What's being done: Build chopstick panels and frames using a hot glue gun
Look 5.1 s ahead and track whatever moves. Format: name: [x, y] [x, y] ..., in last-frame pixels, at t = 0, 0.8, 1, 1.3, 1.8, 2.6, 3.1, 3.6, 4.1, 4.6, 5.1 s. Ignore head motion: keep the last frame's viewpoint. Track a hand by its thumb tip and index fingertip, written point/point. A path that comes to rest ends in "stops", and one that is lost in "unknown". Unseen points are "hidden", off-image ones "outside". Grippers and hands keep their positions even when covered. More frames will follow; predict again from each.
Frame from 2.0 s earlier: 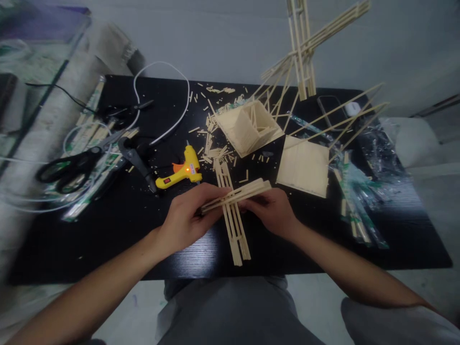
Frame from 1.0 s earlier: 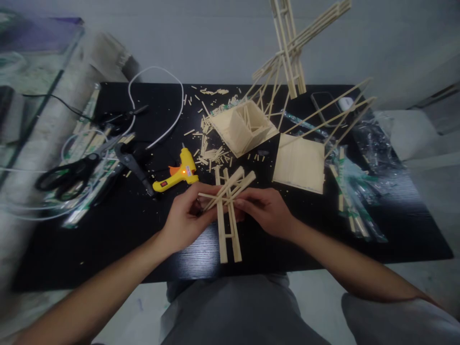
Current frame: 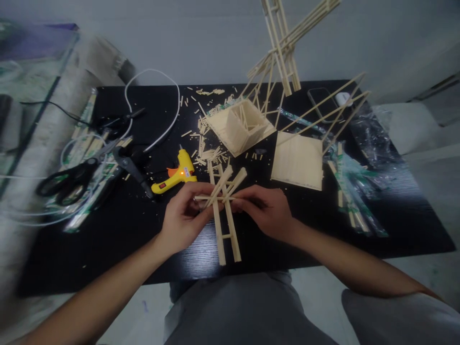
crossed chopstick ladder frames on an axle: [224, 201] [229, 191] [230, 194] [230, 199] [229, 194] stops
left hand: [222, 205]/[214, 192] [208, 193]/[207, 188] [209, 197]/[209, 198] [206, 195]/[205, 213] [209, 193]/[210, 200] [208, 194]/[211, 194] stops
right hand: [232, 201]/[230, 203] [241, 189]/[241, 193] [244, 189]/[244, 201] [244, 188]/[245, 208] [238, 190]/[240, 199] [240, 192]/[244, 196] [237, 193]/[244, 199] [240, 193]/[241, 196] [240, 193]/[245, 199] stops

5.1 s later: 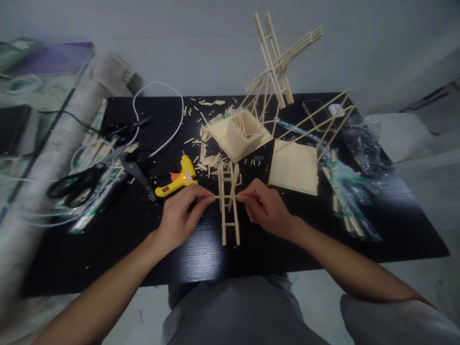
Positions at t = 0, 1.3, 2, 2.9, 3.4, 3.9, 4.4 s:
crossed chopstick ladder frames on an axle: [229, 198] [201, 180] [200, 179] [201, 171] hidden [321, 191] [314, 193]
flat chopstick panel with triangular supports: [295, 166] [294, 169] [273, 199] [246, 208] stops
left hand: [210, 198]/[213, 200] [189, 183]/[191, 191] [188, 181]/[190, 189] [192, 169]/[189, 179] unknown
right hand: [238, 196]/[243, 202] [274, 196]/[269, 195] [307, 189]/[322, 178] [278, 207]/[275, 199] [419, 171]/[424, 134] [350, 196]/[341, 182] [347, 196]/[338, 191]

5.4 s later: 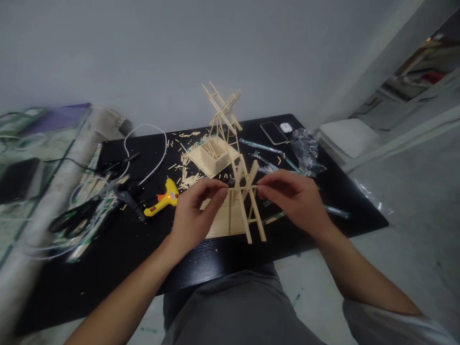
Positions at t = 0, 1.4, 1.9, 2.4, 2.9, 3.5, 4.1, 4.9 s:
yellow hot glue gun: [167, 198] [171, 195] [167, 192] [159, 197] [179, 195] [183, 194] [177, 196] [174, 198]
left hand: [225, 191]/[227, 189] [166, 207]/[164, 193] [166, 200]/[163, 192] [167, 202]/[177, 204] [186, 201]/[191, 209] [190, 201]/[189, 214] [182, 203]/[191, 207] [178, 205]/[189, 207]

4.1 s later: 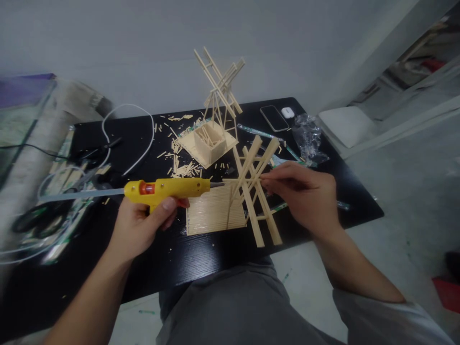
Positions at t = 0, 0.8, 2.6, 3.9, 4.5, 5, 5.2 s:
yellow hot glue gun: [166, 191] [163, 193] [138, 186] [220, 163] [223, 161] stops
left hand: [172, 200]/[183, 203] [167, 202]/[181, 203] [152, 193]/[158, 184] [219, 153]/[217, 177] [219, 150]/[223, 173] [220, 151]/[212, 176] [217, 150]/[209, 176]

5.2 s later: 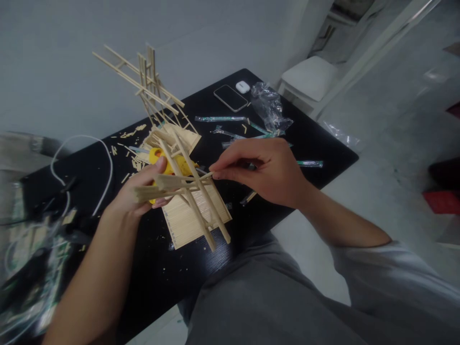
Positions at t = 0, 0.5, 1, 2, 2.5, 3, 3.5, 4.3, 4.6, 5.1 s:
crossed chopstick ladder frames on an axle: [187, 187] [190, 187] [191, 187] [205, 186] [201, 188] stops
yellow hot glue gun: [167, 170] [161, 170] [147, 178] [123, 211] [99, 222] stops
left hand: [162, 160]/[169, 188] [158, 162]/[171, 183] [141, 167]/[160, 190] [125, 224]/[117, 212] [167, 214]/[153, 193] [172, 204]/[167, 194] [169, 202]/[167, 199] [168, 203]/[168, 202] stops
right hand: [212, 176]/[211, 174] [213, 175]/[213, 175] [212, 179]/[212, 176] [223, 185]/[214, 165] [218, 192]/[212, 167] [219, 186]/[213, 173] [219, 177]/[216, 176] [217, 176]/[218, 178] stops

